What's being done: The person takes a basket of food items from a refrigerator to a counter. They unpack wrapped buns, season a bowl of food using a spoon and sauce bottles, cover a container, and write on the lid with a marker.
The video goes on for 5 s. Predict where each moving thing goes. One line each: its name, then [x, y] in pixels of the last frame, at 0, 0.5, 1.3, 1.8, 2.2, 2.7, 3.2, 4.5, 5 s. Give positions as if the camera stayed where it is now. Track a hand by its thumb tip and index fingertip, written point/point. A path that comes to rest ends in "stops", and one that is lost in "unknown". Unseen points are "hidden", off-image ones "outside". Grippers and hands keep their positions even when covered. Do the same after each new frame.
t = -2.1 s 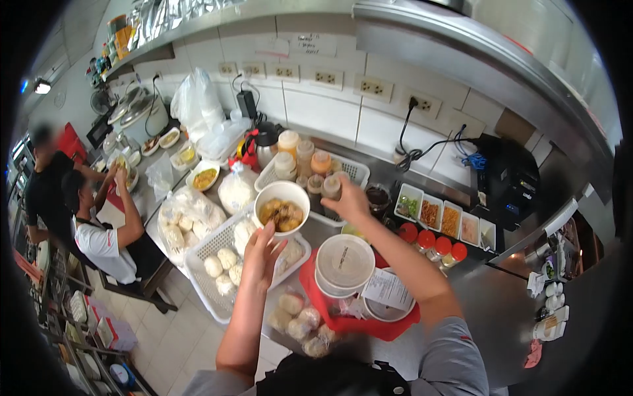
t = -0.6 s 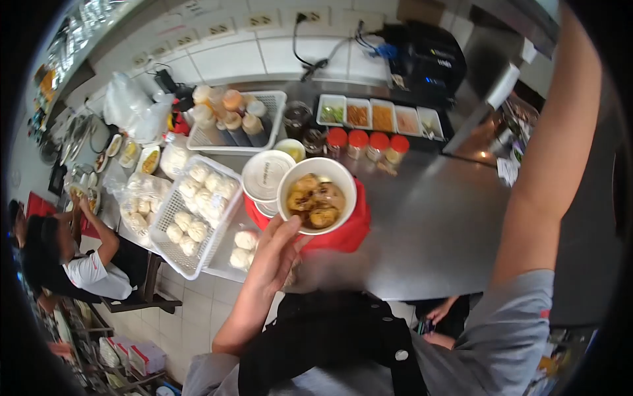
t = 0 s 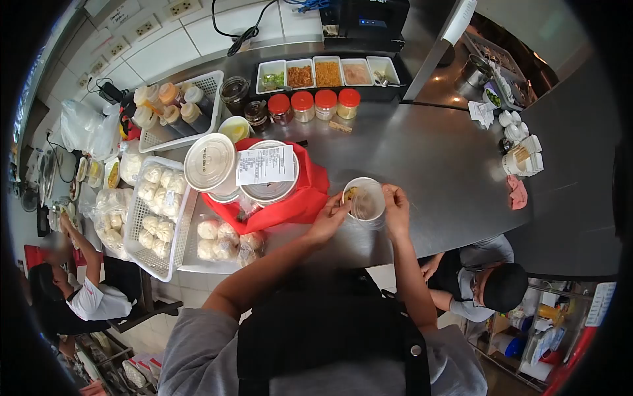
white paper bowl of food: [363, 202] [361, 204] [361, 213] [360, 217] [361, 217] [356, 221] [360, 227] [355, 223] [353, 220]
clear round plastic lid: [365, 199] [360, 201] [361, 212] [360, 215] [361, 216] [356, 220] [360, 225] [355, 223] [352, 220]
left hand: [350, 203]/[343, 195] [347, 198]/[353, 178] [345, 209]/[347, 185] [352, 218]/[362, 190] [354, 220]/[355, 191] [366, 205]/[371, 196] [363, 206]/[372, 200] [360, 206]/[355, 186] [186, 248]/[179, 239]
right hand: [386, 186]/[382, 187] [375, 182]/[374, 181] [377, 203]/[379, 196] [370, 198]/[365, 195] [387, 203]/[379, 200] [377, 209]/[376, 201] [378, 212]/[380, 207] [371, 209]/[370, 204] [200, 221]/[199, 218]

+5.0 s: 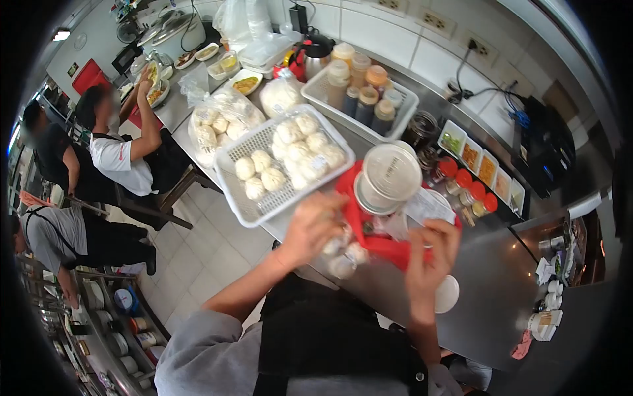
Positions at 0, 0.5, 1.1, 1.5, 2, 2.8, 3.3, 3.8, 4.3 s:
left hand: [338, 231]/[338, 218] [226, 75]/[227, 59] [260, 70]/[264, 75] [264, 64]/[271, 75] [275, 68]/[277, 77] [246, 53]/[257, 56] [343, 139]/[342, 56] [447, 290]/[453, 252] [400, 281]/[406, 267]
right hand: [412, 234]/[412, 231] [265, 68]/[263, 68] [284, 64]/[284, 66] [215, 89]/[220, 92] [185, 114]/[189, 116] [218, 130]/[230, 142] [366, 294]/[381, 320] [451, 371]/[461, 385] [480, 372]/[506, 374]

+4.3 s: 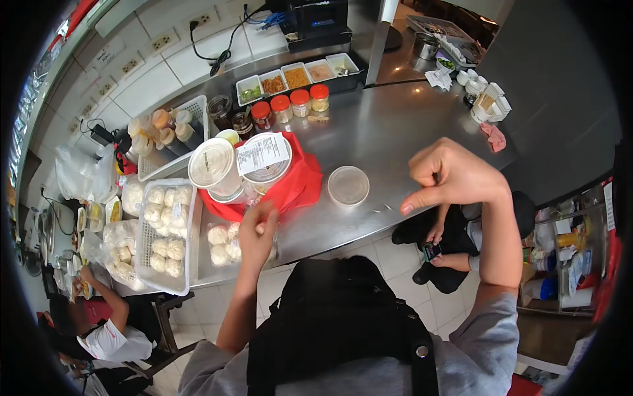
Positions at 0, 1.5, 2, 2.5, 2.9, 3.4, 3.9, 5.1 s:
white paper bowl of food: [348, 187] [348, 187] [347, 189] [360, 178] [370, 179] [355, 173] [358, 148] [372, 144]
clear round plastic lid: [348, 185] [348, 185] [348, 187] [362, 174] [372, 176] [356, 168] [353, 145] [372, 141]
strip of clear tape: [386, 208] [379, 181] [367, 187] [367, 184] [368, 181] [369, 178] [369, 150] hidden
left hand: [279, 219]/[275, 206] [315, 193]/[307, 201] [326, 195]/[323, 199] [337, 184]/[335, 186] [354, 180]/[343, 183] [325, 180]/[332, 173] [306, 171]/[323, 157] [335, 167]/[333, 163]
right hand: [407, 207]/[447, 176] [383, 177]/[402, 174] [364, 185]/[375, 182] [367, 186]/[375, 185] [371, 183]/[374, 184] [370, 173]/[386, 171] [377, 150]/[386, 151] [367, 129]/[349, 141]

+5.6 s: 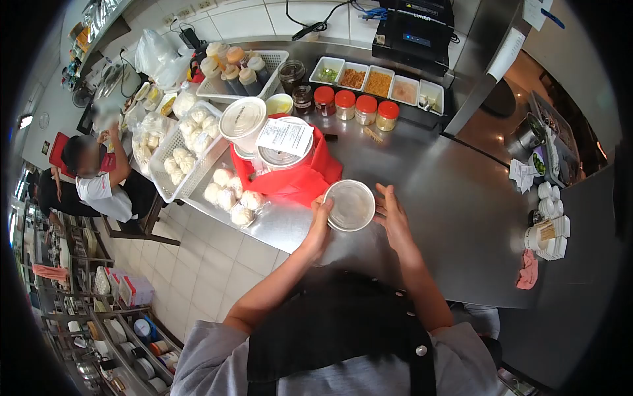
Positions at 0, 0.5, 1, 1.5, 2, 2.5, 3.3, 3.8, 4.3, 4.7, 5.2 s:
white paper bowl of food: [349, 207] [344, 208] [332, 211] stops
clear round plastic lid: [349, 205] [345, 207] [332, 210] stops
black marker: [329, 138] [329, 138] [333, 138] [380, 172] [383, 180] [365, 197] [366, 197] [365, 199] [369, 197] stops
black marker cap: hidden hidden hidden [353, 193] [329, 224] [343, 236] stops
left hand: [326, 199]/[337, 194] [339, 208]/[329, 203] [334, 208]/[319, 198] [361, 198]/[355, 196] [334, 229]/[332, 231] [345, 243]/[334, 229] stops
right hand: [383, 189]/[373, 191] [357, 172]/[361, 164] [336, 141]/[338, 134] [367, 157]/[362, 170] [374, 160]/[369, 177] [341, 193]/[355, 200] [345, 194]/[358, 199] [348, 193]/[359, 199] [350, 192]/[360, 198] [353, 191]/[363, 199] [355, 190]/[365, 199]

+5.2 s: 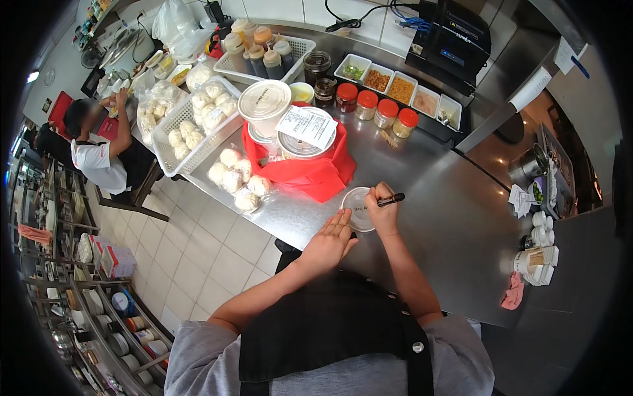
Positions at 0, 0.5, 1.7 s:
black marker cap: [354, 236] [354, 235] [362, 219]
left hand: [355, 242]/[346, 227] [354, 242]/[346, 224] [358, 222]/[354, 232]
right hand: [371, 191]/[380, 201] [374, 191]/[382, 200] [364, 196]/[362, 210]

